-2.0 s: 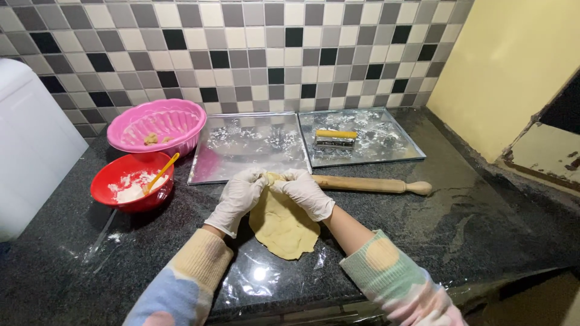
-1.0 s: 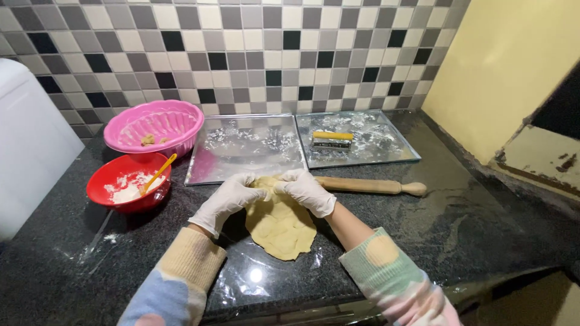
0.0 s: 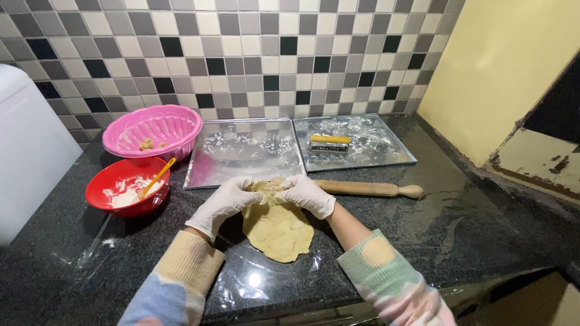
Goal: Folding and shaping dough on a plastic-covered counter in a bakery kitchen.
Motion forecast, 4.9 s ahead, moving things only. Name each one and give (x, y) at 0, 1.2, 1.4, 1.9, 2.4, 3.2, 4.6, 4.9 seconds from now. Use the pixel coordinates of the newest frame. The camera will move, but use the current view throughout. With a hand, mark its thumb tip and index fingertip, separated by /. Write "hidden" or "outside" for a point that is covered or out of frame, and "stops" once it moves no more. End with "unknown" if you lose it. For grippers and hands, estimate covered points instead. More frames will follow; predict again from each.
flattened yellow dough: (277, 224) (262, 223) (262, 223) (263, 219) (264, 220) (262, 225) stops
left hand: (268, 201)/(265, 196) (254, 206)/(252, 207) (249, 202)/(246, 203) (260, 211)/(259, 208) (260, 198)/(264, 193) (263, 207)/(262, 206) stops
right hand: (276, 202)/(278, 196) (268, 198)/(269, 198) (272, 208)/(274, 201) (268, 200)/(269, 193) (265, 197)/(267, 196) (273, 209)/(275, 203) (271, 210)/(274, 205) (269, 216)/(273, 203)

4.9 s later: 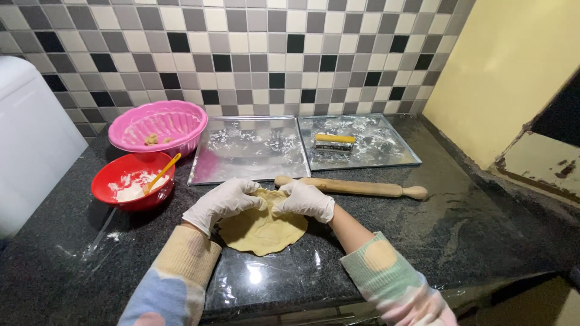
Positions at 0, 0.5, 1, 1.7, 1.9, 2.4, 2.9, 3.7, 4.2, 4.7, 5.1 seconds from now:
left hand: (266, 207)/(264, 202) (257, 195)/(252, 199) (267, 202)/(269, 200) (268, 181)/(269, 180) (270, 181)/(272, 181) (269, 187)/(267, 184) (263, 185)/(260, 185) (257, 199)/(259, 198) (271, 199)/(268, 196) (274, 196)/(271, 196) (273, 201)/(270, 198)
right hand: (272, 215)/(276, 201) (280, 187)/(281, 183) (273, 194)/(275, 189) (276, 180)/(279, 182) (279, 179)/(282, 180) (275, 186)/(277, 182) (275, 188)/(274, 181) (273, 185)/(276, 180) (270, 192)/(273, 188) (263, 192)/(268, 187) (265, 195)/(266, 190)

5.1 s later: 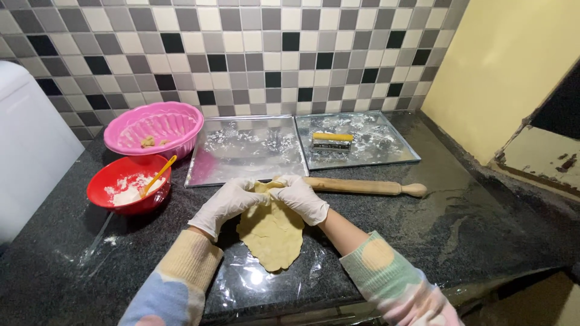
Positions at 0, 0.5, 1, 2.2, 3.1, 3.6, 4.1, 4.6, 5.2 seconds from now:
flattened yellow dough: (271, 228) (272, 229) (271, 230) (272, 216) (269, 229) (269, 227) (269, 226) (262, 225) (264, 229)
left hand: (271, 201)/(268, 198) (272, 203)/(271, 200) (271, 204)/(270, 199) (257, 186)/(255, 187) (260, 204)/(258, 203) (259, 202)/(256, 201) (253, 197)/(252, 198) (249, 202)/(247, 200) (253, 213)/(251, 212)
right hand: (264, 195)/(265, 190) (268, 191)/(267, 186) (263, 204)/(266, 198) (269, 189)/(270, 186) (269, 202)/(268, 199) (273, 209)/(274, 203) (278, 211)/(280, 204) (268, 212)/(266, 200) (262, 215)/(262, 205)

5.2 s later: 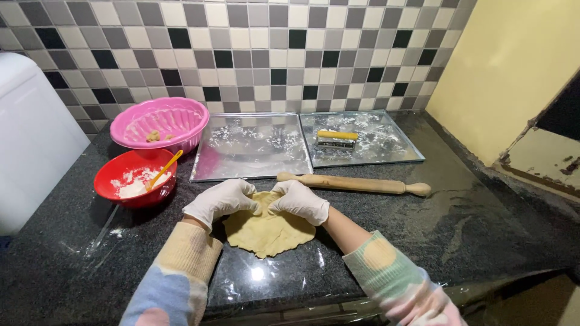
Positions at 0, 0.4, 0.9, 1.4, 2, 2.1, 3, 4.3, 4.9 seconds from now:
left hand: (258, 210)/(256, 208) (258, 210)/(259, 209) (258, 201)/(259, 204) (264, 201)/(264, 196) (254, 207)/(256, 196) (252, 204)/(255, 196) (261, 182)/(266, 192) (266, 206)/(266, 204) (264, 203)/(264, 200)

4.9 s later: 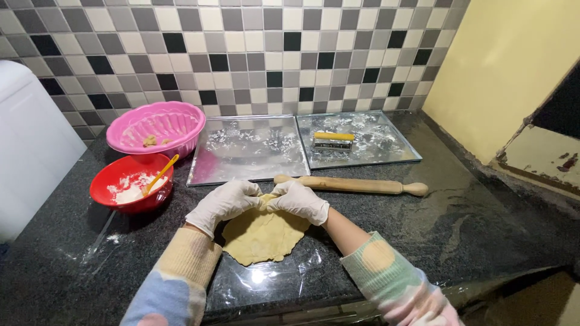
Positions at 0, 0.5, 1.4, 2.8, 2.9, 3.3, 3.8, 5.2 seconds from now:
flattened yellow dough: (264, 232) (264, 232) (265, 226) (262, 218) (264, 216) (265, 227) (264, 231) (263, 234)
left hand: (261, 206)/(260, 202) (262, 205)/(263, 200) (261, 195)/(262, 199) (261, 194)/(259, 198) (251, 196)/(253, 196) (267, 201)/(270, 187) (267, 199)/(269, 196) (260, 199)/(265, 196)
right hand: (262, 209)/(265, 200) (261, 212)/(264, 202) (262, 199)/(265, 196) (284, 204)/(283, 196) (282, 190)/(286, 184) (272, 197)/(274, 188) (267, 206)/(268, 191) (264, 198)/(266, 192)

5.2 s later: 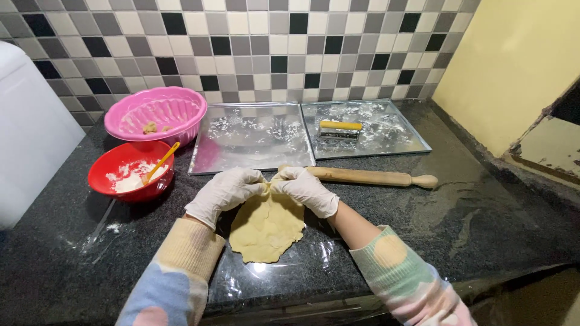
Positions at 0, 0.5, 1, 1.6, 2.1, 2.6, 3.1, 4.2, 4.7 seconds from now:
flattened yellow dough: (266, 225) (266, 224) (265, 225) (265, 225) (271, 198) (271, 205) (269, 209) (268, 215) (269, 194)
left hand: (264, 189)/(269, 186) (270, 192)/(269, 197) (269, 200)/(265, 201) (268, 197)/(266, 198) (265, 157)/(270, 156) (267, 176)/(269, 175) (276, 174)/(279, 169) (271, 176)/(271, 179) (252, 153)/(254, 158)
right hand: (268, 188)/(270, 182) (265, 193)/(269, 184) (270, 194)/(272, 190) (271, 191)/(272, 185) (265, 173)/(267, 165) (278, 174)/(280, 168) (272, 175)/(276, 170) (263, 168)/(263, 165) (262, 180)/(261, 164)

